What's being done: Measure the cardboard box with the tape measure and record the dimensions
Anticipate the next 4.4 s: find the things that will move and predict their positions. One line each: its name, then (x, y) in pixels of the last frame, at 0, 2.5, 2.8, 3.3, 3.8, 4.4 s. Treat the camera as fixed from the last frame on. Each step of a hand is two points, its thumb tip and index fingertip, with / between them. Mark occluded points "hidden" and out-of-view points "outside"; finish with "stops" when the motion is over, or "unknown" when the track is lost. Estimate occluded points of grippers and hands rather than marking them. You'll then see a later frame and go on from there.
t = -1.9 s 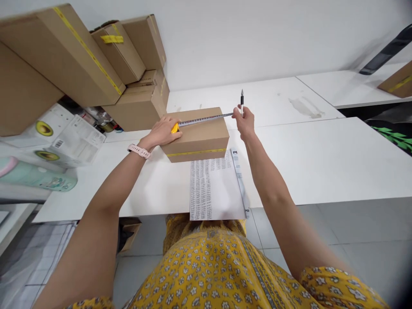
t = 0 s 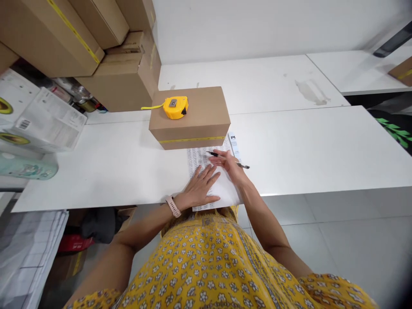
black and clear pen: (228, 160) (233, 152) (233, 152) (232, 154) stops
left hand: (220, 199)/(220, 174) (225, 201)/(221, 192) (214, 188)/(209, 174) (213, 194)/(210, 172) (212, 194)/(212, 169) (212, 193)/(213, 169)
right hand: (227, 150)/(214, 153) (212, 151)/(217, 156) (212, 154)/(217, 158) (211, 157)/(217, 160) stops

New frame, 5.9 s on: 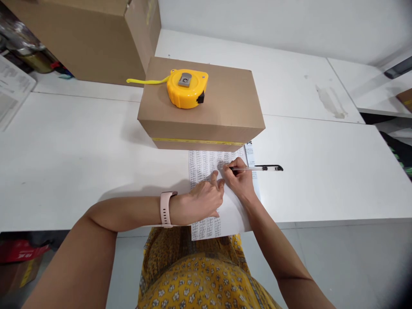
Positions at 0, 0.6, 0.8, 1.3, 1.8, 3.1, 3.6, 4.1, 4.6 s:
black and clear pen: (254, 168) (255, 167) (255, 167) (255, 167) (255, 167) (274, 180) (233, 174) (224, 171) (224, 171)
cardboard box with yellow tape stripe: (200, 105) (200, 105) (200, 105) (200, 105) (200, 105) (200, 105) (200, 105) (200, 105) (200, 114)
left hand: (216, 214)/(221, 181) (217, 214)/(222, 181) (217, 214)/(222, 181) (217, 214)/(222, 180) (217, 214)/(222, 181) (216, 214)/(222, 181) (216, 129)/(207, 109) (200, 106)/(186, 68) (202, 108)/(184, 81)
right hand: (224, 167)/(230, 171) (226, 166)/(231, 171) (226, 166)/(231, 170) (226, 167)/(231, 171) (226, 167)/(231, 171) (258, 156)/(256, 156) (248, 166)/(237, 149) (258, 161)/(258, 144) (239, 92)/(227, 77)

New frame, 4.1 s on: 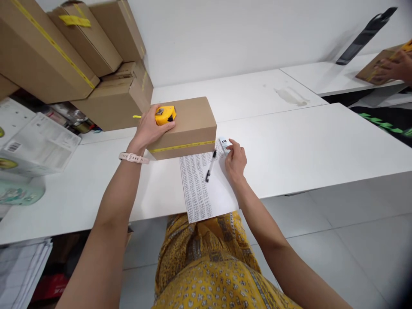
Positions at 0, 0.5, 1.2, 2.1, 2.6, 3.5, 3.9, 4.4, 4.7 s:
yellow tape measure: (165, 115) (165, 115) (134, 113) (126, 121) (126, 117) (129, 120) (118, 117) (112, 121) (113, 120)
left hand: (174, 124)/(163, 107) (176, 125)/(163, 114) (141, 112)/(134, 111) (129, 109)/(130, 120) (130, 105)/(128, 111) (131, 107)/(130, 115) (123, 105)/(120, 110) (116, 111)/(115, 117) (117, 109)/(116, 115)
right hand: (232, 152)/(228, 140) (190, 111)/(181, 106) (194, 95)/(195, 95) (202, 109)/(204, 106) (203, 109)/(206, 106) (203, 109)/(206, 106) (202, 108)/(205, 109) (199, 105)/(207, 110) (199, 107)/(203, 109)

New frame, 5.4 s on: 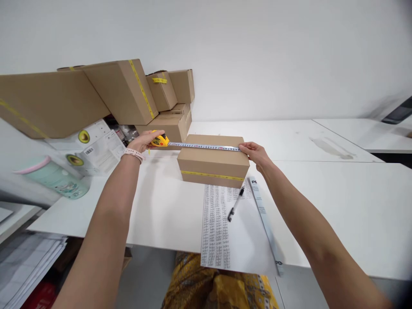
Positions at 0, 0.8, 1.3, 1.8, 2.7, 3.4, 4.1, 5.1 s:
yellow tape measure: (160, 141) (160, 139) (213, 233) (218, 200) (175, 181) (206, 195) (214, 214) (215, 223)
cardboard box with yellow tape stripe: (213, 160) (213, 160) (213, 160) (213, 160) (214, 159) (216, 145) (215, 144) (214, 147)
left hand: (167, 133)/(163, 137) (167, 131)/(161, 134) (209, 215)/(220, 213) (221, 178)/(228, 191) (176, 173)/(174, 172) (208, 187)/(208, 181) (218, 205)/(217, 202) (217, 213)/(215, 206)
right hand: (236, 146)/(241, 147) (240, 146)/(248, 147) (226, 128)/(231, 129) unknown

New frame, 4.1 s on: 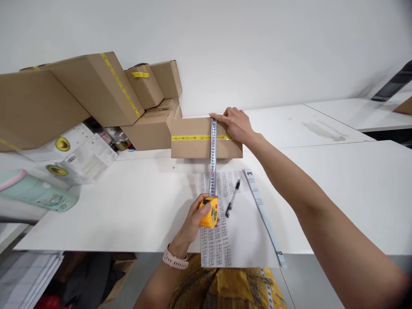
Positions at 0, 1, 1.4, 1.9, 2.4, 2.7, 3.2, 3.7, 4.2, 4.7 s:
yellow tape measure: (209, 212) (211, 221) (204, 277) (217, 278) (202, 209) (204, 141) stops
black and clear pen: (233, 198) (233, 198) (233, 198) (233, 198) (233, 198) (241, 201) (287, 203) (263, 188) (265, 191) (261, 193)
cardboard box with yellow tape stripe: (206, 138) (205, 142) (204, 153) stops
left hand: (212, 203)/(213, 199) (211, 211)/(211, 203) (204, 275)/(213, 247) (224, 296)/(218, 248) (214, 220)/(202, 188) (211, 152)/(209, 133) (224, 188)/(229, 178) (235, 213)/(232, 185) (228, 200)/(230, 192) (219, 195)/(230, 195)
right hand: (221, 123)/(211, 114) (220, 124)/(214, 114) (223, 159)/(220, 150) (262, 175)/(253, 163) (237, 199)/(229, 191) (233, 197)/(238, 198) (268, 196)/(264, 192) (242, 180)/(241, 187) (237, 188)/(245, 194) (235, 189)/(243, 195)

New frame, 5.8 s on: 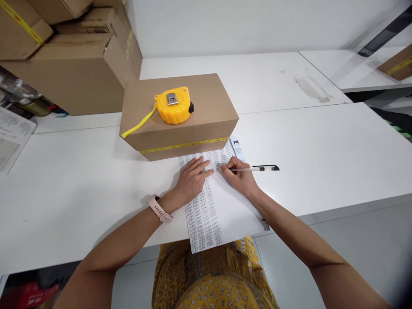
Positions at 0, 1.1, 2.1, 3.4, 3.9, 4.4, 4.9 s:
black and clear pen: (250, 169) (253, 167) (258, 166) (251, 163) stops

